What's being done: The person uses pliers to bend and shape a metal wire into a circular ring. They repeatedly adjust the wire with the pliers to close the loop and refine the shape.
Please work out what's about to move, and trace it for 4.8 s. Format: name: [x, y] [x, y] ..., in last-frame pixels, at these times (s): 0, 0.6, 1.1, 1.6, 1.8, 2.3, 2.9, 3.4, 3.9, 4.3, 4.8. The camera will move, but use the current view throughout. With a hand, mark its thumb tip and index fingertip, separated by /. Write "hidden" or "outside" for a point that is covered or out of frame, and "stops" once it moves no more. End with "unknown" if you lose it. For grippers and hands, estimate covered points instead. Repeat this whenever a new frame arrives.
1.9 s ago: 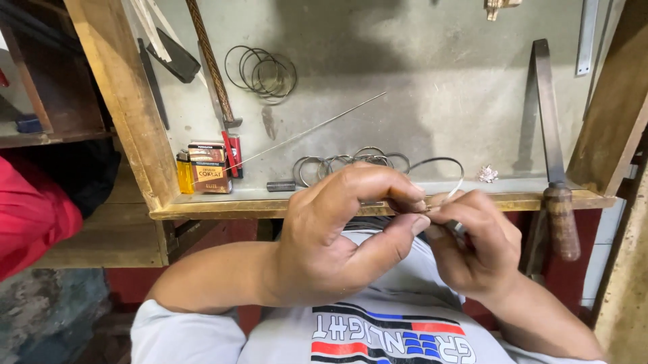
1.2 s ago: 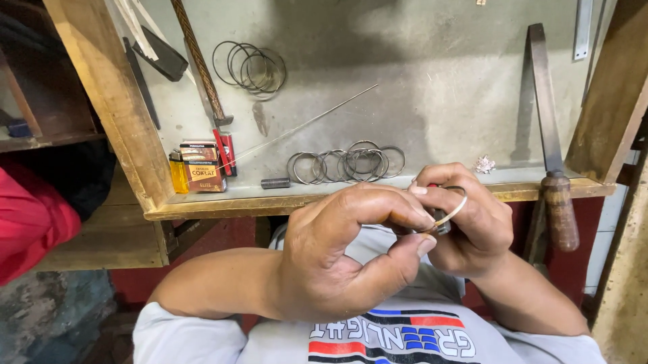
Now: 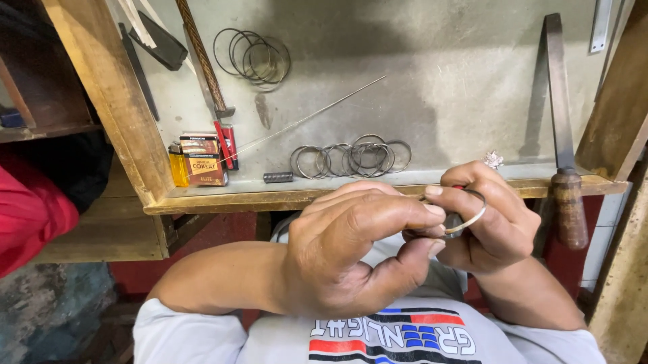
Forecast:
metal wire bangle ring: [455, 211] [459, 210] [455, 193] [427, 239] [452, 235] [424, 238] [442, 267] [445, 279] [446, 288] [451, 285] [459, 289]
red-handled pliers: [454, 215] [460, 212] [461, 211] [541, 238] [543, 251] [541, 234] [509, 226] [496, 234] [492, 234] [504, 225] [518, 223]
left hand: [436, 236]/[427, 213] [426, 271]/[451, 252] [426, 253]/[423, 234] [419, 203]/[417, 154] [427, 199]/[439, 163] [428, 202]/[440, 191] [464, 255]/[470, 228] [469, 273]/[463, 245] [463, 271]/[447, 255] [466, 260]/[456, 244] [459, 244]/[460, 240]
right hand: [440, 220]/[435, 188] [454, 223]/[440, 188] [451, 194]/[451, 185] [500, 241]/[499, 202] [507, 274]/[481, 207] [494, 255]/[488, 213] [511, 206]/[491, 195] [488, 226]/[476, 210] [507, 212]/[470, 209] [518, 198]/[481, 197] [511, 196]/[502, 187]

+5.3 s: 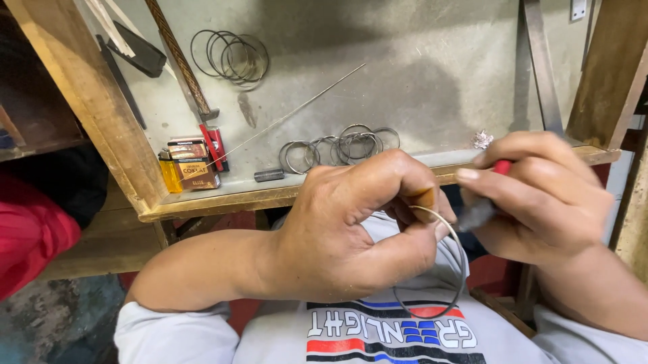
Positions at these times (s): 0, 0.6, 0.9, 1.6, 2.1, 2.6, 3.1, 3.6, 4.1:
metal wire bangle ring: [429, 263] [445, 246] [442, 230] [421, 217] [410, 211] [403, 200] [408, 207] [416, 202] [406, 204]
red-handled pliers: [488, 200] [535, 211] [493, 252] [488, 227] [486, 228] [481, 224] [486, 227] [496, 222] [484, 229]
left hand: [436, 221]/[437, 213] [432, 232]/[432, 218] [425, 242]/[435, 226] [422, 226]/[437, 221] [418, 238]/[437, 227] [403, 239]/[426, 225] [401, 244]/[424, 229] [398, 244]/[420, 228] [405, 254]/[424, 235]
right hand: [476, 178]/[472, 171] [499, 209]/[497, 181] [460, 255]/[452, 230] [472, 232]/[446, 197] [479, 233]/[444, 201] [469, 233]/[449, 189] [485, 232]/[453, 193] [494, 224]/[468, 189] [487, 231]/[454, 199]

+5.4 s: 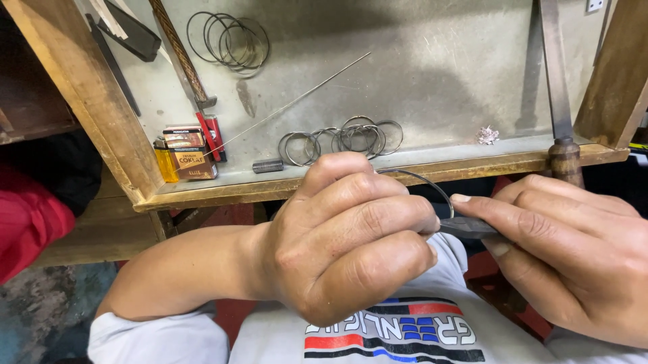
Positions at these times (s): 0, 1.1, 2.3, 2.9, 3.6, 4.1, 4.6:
metal wire bangle ring: [412, 200] [430, 227] [438, 241] [440, 245] [434, 239] [434, 250] [438, 252]
red-handled pliers: [489, 229] [512, 219] [518, 202] [507, 205] [513, 205] [527, 204] [521, 209]
left hand: [416, 255]/[415, 244] [412, 191]/[453, 168] [420, 224]/[427, 211] [411, 222]/[420, 215] [410, 240]/[413, 214] [412, 234]/[410, 218] [415, 232]/[417, 217]
right hand: [495, 233]/[457, 197] [472, 247]/[470, 219] [516, 207]/[497, 167] [525, 206]/[492, 164] [537, 200]/[517, 149] [532, 195]/[515, 155] [522, 201]/[510, 165]

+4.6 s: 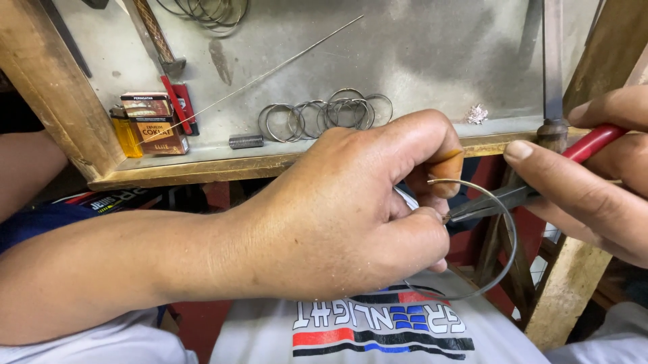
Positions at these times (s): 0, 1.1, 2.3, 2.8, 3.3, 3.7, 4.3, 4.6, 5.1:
metal wire bangle ring: [460, 239] [458, 245] [464, 227] [463, 186] [484, 187] [481, 192] [478, 191] [470, 192] [469, 196]
red-handled pliers: [526, 191] [528, 198] [543, 254] [545, 212] [571, 211] [542, 200] [548, 192] [539, 200] [541, 210]
left hand: [433, 216]/[436, 200] [422, 211]/[433, 202] [453, 210]/[478, 199] [479, 222]/[480, 195] [473, 233]/[472, 204] [481, 237]/[483, 219] [466, 226]/[471, 198] [467, 228]/[470, 198] [464, 226]/[467, 208]
right hand: [525, 183]/[520, 144] [549, 190]/[518, 144] [508, 248]/[491, 218] [510, 196]/[505, 169] [515, 222]/[513, 177] [489, 206]/[495, 179] [530, 176]/[538, 152] [530, 198]/[538, 166] [519, 200]/[538, 168]

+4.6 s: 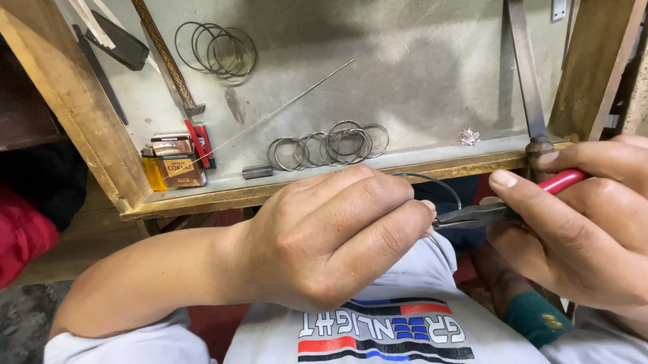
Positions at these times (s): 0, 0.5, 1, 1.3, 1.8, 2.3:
red-handled pliers: [506, 209] [510, 218] [513, 216] [518, 220] stops
left hand: [421, 231]/[422, 206] [414, 228]/[421, 214] [416, 230]/[423, 220] stops

